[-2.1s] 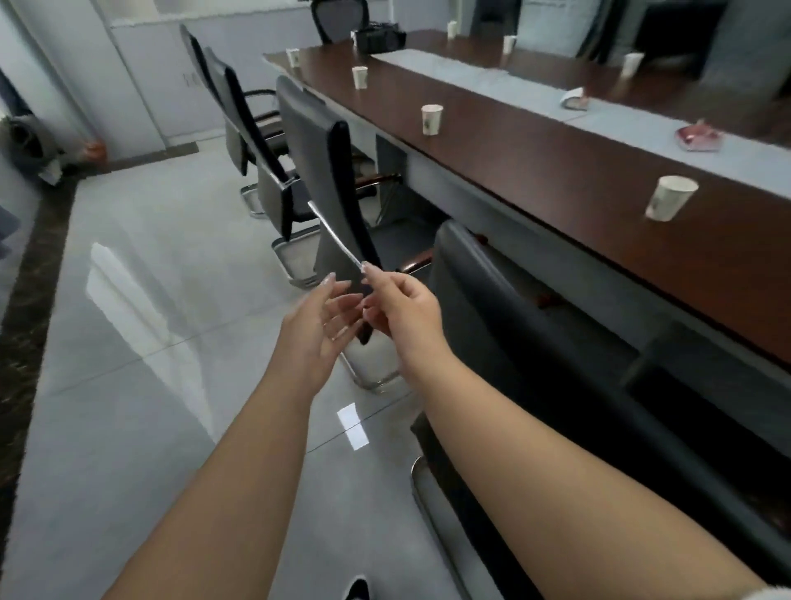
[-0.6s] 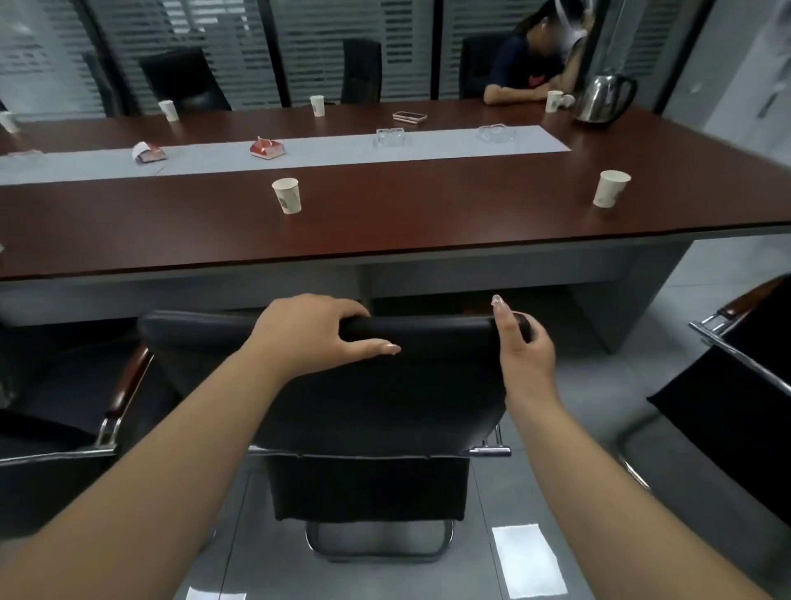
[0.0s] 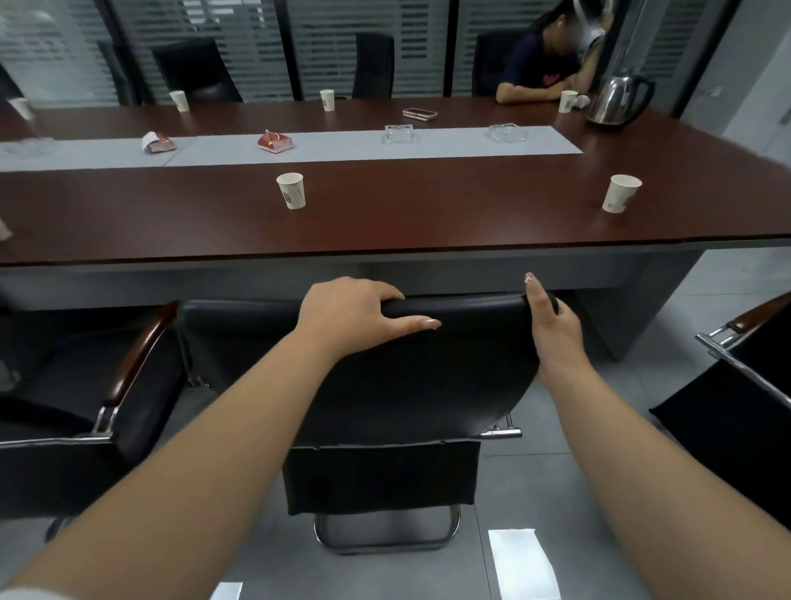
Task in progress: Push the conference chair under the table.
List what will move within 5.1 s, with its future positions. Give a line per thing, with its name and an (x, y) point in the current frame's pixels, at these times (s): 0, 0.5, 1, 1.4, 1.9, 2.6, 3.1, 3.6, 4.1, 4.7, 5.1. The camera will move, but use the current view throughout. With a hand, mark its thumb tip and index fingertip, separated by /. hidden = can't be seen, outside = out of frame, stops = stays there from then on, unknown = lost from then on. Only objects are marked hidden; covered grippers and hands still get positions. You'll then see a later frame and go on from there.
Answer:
black conference chair with wooden armrests: (377, 396) (369, 408) (365, 414) (368, 422) (356, 413) (399, 359) stops
left hand: (437, 315)/(406, 300) (291, 309)/(261, 301) (308, 331)/(263, 316) (310, 336)/(268, 322) (284, 320)/(249, 309) (267, 330)/(258, 300) (492, 377)/(509, 408) outside outside outside (773, 229)/(780, 241)
right hand: (521, 272)/(513, 298) (491, 279)/(508, 266) (397, 307)/(424, 273) (393, 336)/(434, 304) (364, 326)/(413, 310) (404, 334)/(420, 301) (597, 429)/(587, 447) outside outside outside (786, 247)/(785, 264)

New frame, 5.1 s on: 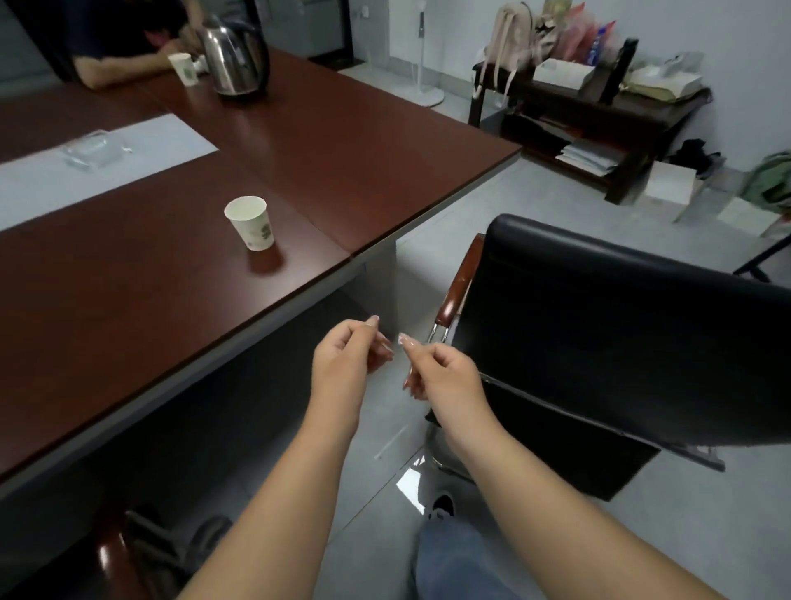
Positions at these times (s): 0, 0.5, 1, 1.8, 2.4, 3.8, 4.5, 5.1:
black conference chair with wooden armrests: (606, 365) (606, 365) (606, 365) (536, 357) (562, 379) (561, 446) (561, 518) (569, 487)
left hand: (373, 313)/(386, 338) (358, 231)/(367, 243) (416, 246)/(415, 253) (455, 286)/(453, 303) (466, 317)/(467, 332) (441, 400)/(445, 413) (420, 536)/(430, 539) outside
right hand: (400, 333)/(406, 368) (383, 244)/(381, 267) (439, 251)/(428, 258) (452, 297)/(445, 313) (465, 330)/(460, 347) (451, 433)/(446, 464) (451, 573)/outside outside

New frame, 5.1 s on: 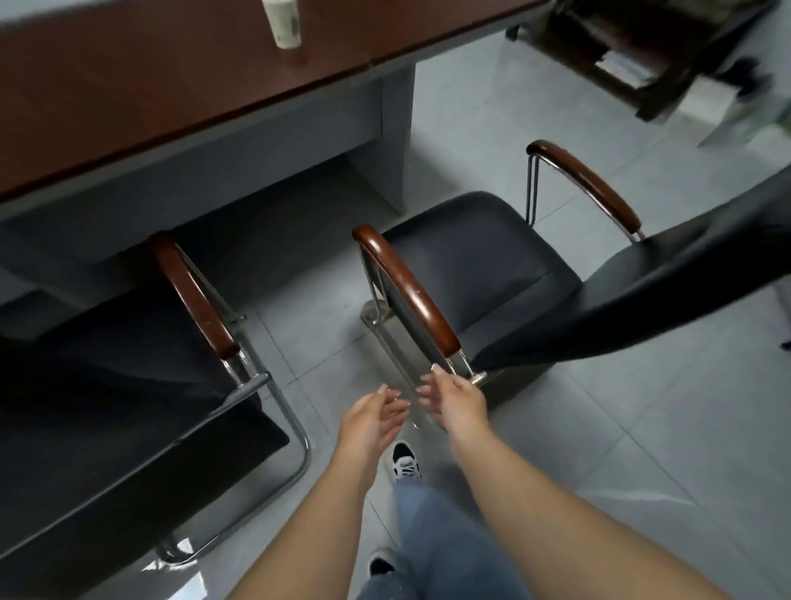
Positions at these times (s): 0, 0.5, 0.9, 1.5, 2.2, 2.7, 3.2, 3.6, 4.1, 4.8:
black conference chair with wooden armrests: (519, 297) (519, 297) (519, 297) (519, 297) (519, 297) (519, 297) (525, 285) (510, 281) (508, 240) (500, 236)
left hand: (386, 387)/(400, 396) (509, 412)/(531, 421) outside outside (768, 120)/(782, 121) (679, 126)/(686, 128) (581, 147)/(577, 166) (552, 154)/(566, 169) (519, 125)/(527, 134) (532, 112)/(529, 118)
right hand: (432, 369)/(419, 380) (551, 410)/(544, 425) outside outside outside (705, 99)/(712, 107) (571, 143)/(576, 156) (540, 152)/(545, 168) (505, 125)/(515, 131) (505, 93)/(500, 102)

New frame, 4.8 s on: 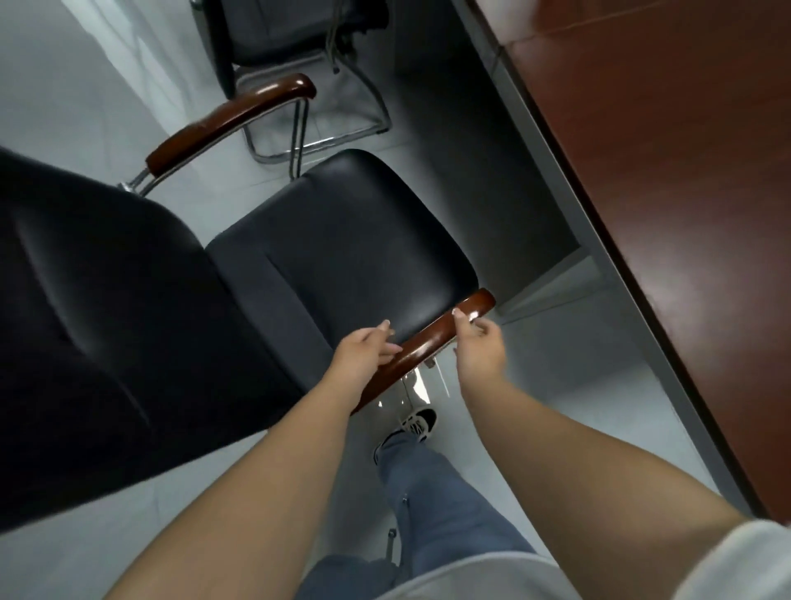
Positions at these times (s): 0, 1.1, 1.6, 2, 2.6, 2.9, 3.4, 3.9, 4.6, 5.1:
black conference chair with wooden armrests: (266, 303) (266, 303) (266, 303) (266, 303) (266, 303) (266, 303) (266, 303) (266, 303) (304, 246) (327, 222)
left hand: (386, 321)/(397, 332) outside outside outside outside outside outside (228, 24)/(212, 24) (300, 80)/(292, 79) (362, 51)/(354, 43)
right hand: (460, 307)/(467, 318) outside outside outside outside outside outside (216, 58)/(221, 84) (283, 72)/(267, 94) (345, 37)/(323, 75)

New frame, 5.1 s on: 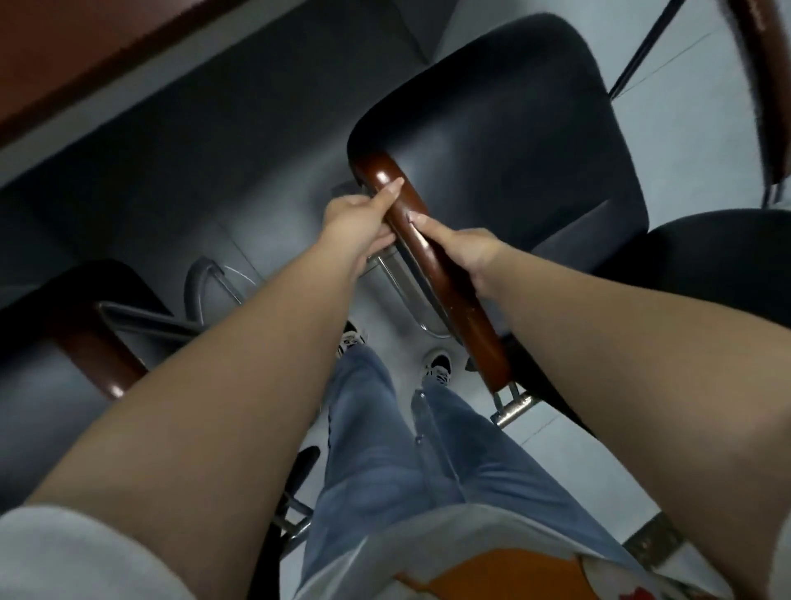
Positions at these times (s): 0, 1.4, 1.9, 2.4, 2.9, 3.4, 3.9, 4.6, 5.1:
black conference chair with wooden armrests: (556, 210) (753, 357) (753, 357) (753, 357) (764, 330) (684, 271) (683, 224) (679, 244) (673, 207)

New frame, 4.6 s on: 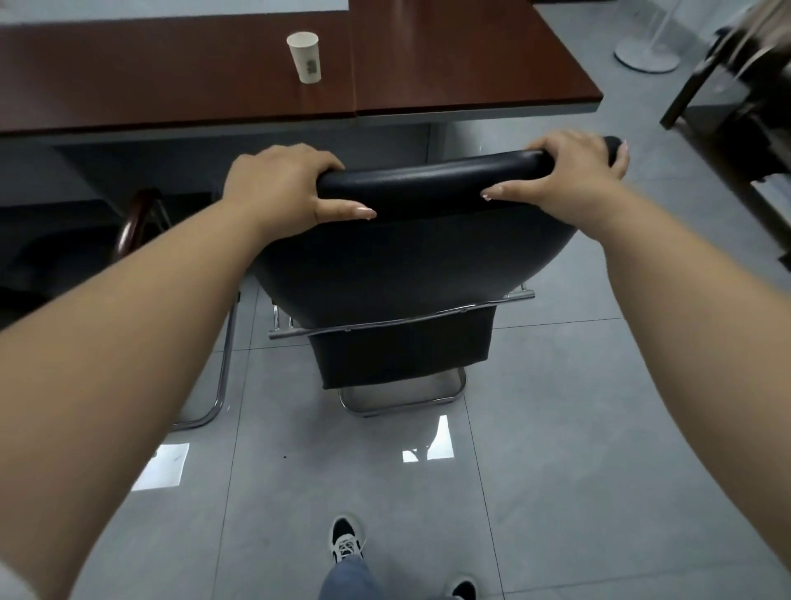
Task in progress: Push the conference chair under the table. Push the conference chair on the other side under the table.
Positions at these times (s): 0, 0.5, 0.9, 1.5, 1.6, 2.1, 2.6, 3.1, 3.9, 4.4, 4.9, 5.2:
black conference chair with wooden armrests: (402, 282) (416, 269) (418, 255) (401, 261) (402, 262) (420, 245) (402, 239) (402, 246) (368, 235) (368, 235) (368, 235) hidden
left hand: (374, 208)/(342, 175) (407, 171)/(362, 147) (406, 139)/(369, 111) (372, 155)/(341, 124) (372, 166)/(345, 121) (407, 143)/(378, 94) (371, 131)/(339, 90) (371, 147)/(337, 100) (534, 164)/(543, 168) outside outside outside
right hand: (484, 178)/(516, 159) (509, 147)/(533, 122) (506, 122)/(521, 96) (462, 162)/(500, 116) (445, 188)/(482, 124) (462, 141)/(488, 91) (427, 136)/(456, 89) (430, 149)/(463, 102) (597, 194)/(600, 192) outside outside outside

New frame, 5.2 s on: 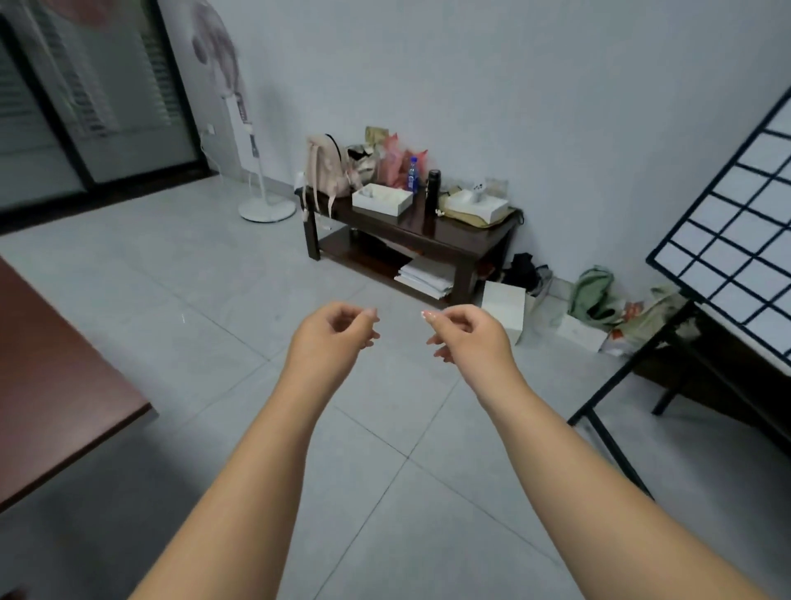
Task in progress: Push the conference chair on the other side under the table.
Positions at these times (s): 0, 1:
left hand: (369, 304)/(377, 317) (273, 141)/(281, 143)
right hand: (422, 307)/(429, 319) (294, 142)/(297, 150)

